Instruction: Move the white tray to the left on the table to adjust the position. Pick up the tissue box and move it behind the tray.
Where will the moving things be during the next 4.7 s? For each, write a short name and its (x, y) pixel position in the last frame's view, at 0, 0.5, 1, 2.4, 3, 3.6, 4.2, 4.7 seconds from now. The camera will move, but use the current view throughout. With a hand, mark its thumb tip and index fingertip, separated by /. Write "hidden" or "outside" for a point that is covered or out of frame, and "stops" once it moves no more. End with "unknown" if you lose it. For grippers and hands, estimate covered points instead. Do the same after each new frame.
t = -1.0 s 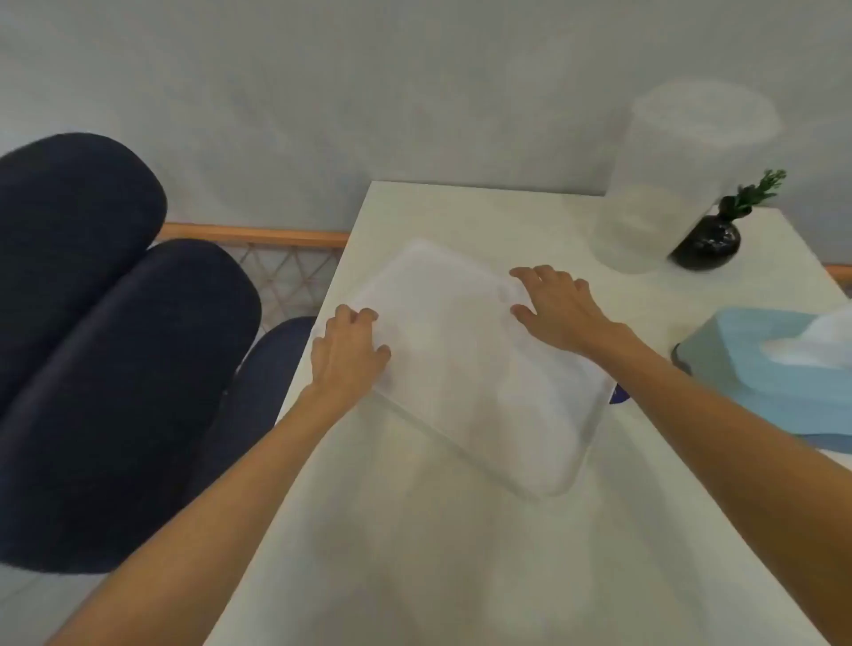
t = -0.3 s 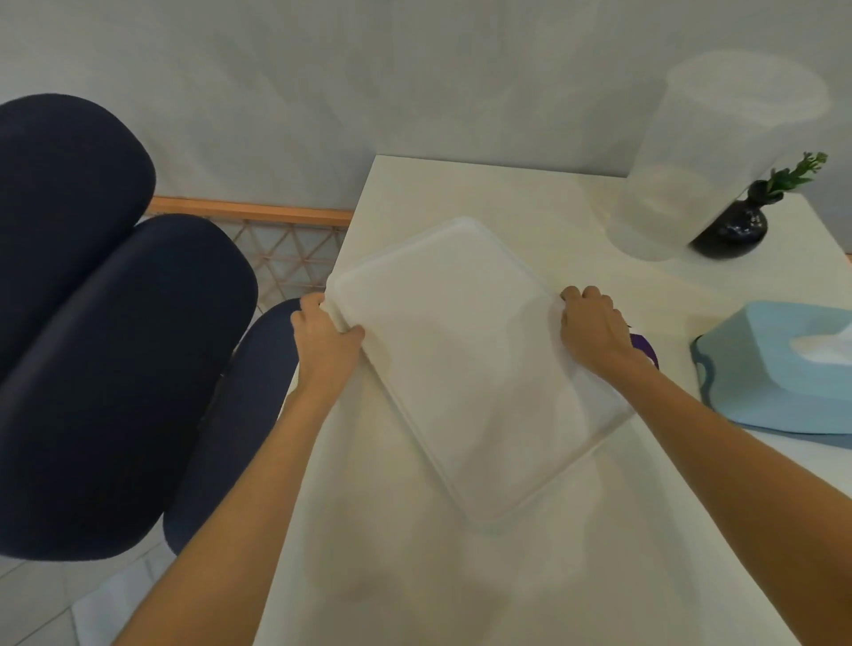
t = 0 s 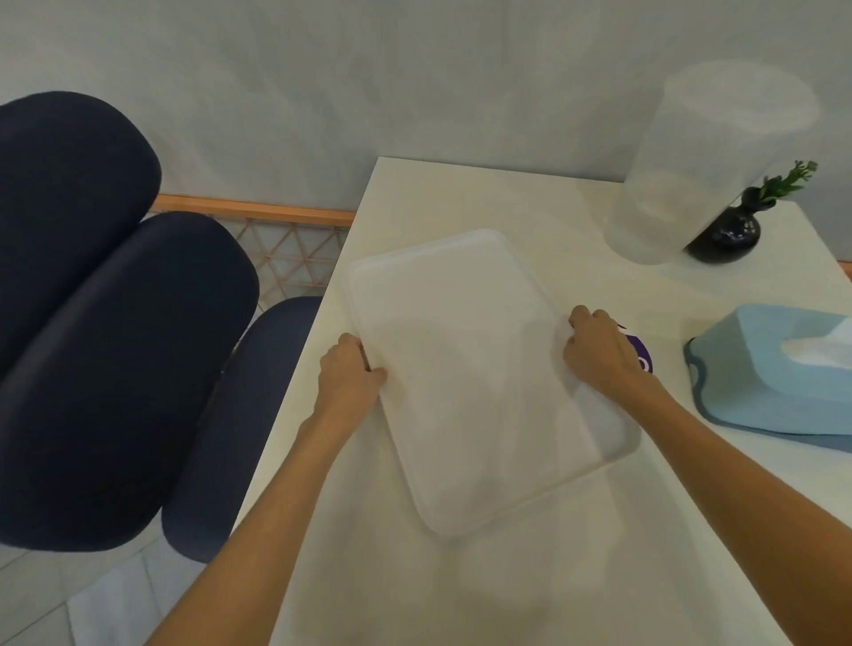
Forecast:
white rectangular tray: (479, 370) (430, 355) (427, 355) (421, 345) stops
light blue tissue box: (788, 372) (788, 372) (788, 372) (780, 372) (765, 371) (580, 253) (455, 170) (446, 188)
left hand: (381, 369)/(366, 353) (343, 317)/(335, 305) (334, 325)/(325, 318) (786, 341)/(731, 330) (770, 340)/(734, 332) (540, 214)/(524, 213) (409, 128)/(409, 134) (400, 143)/(398, 156)
right hand: (588, 338)/(579, 327) (533, 375)/(543, 365) (536, 382)/(535, 374) outside outside (692, 216)/(684, 207) (511, 142)/(510, 141) (493, 159)/(493, 160)

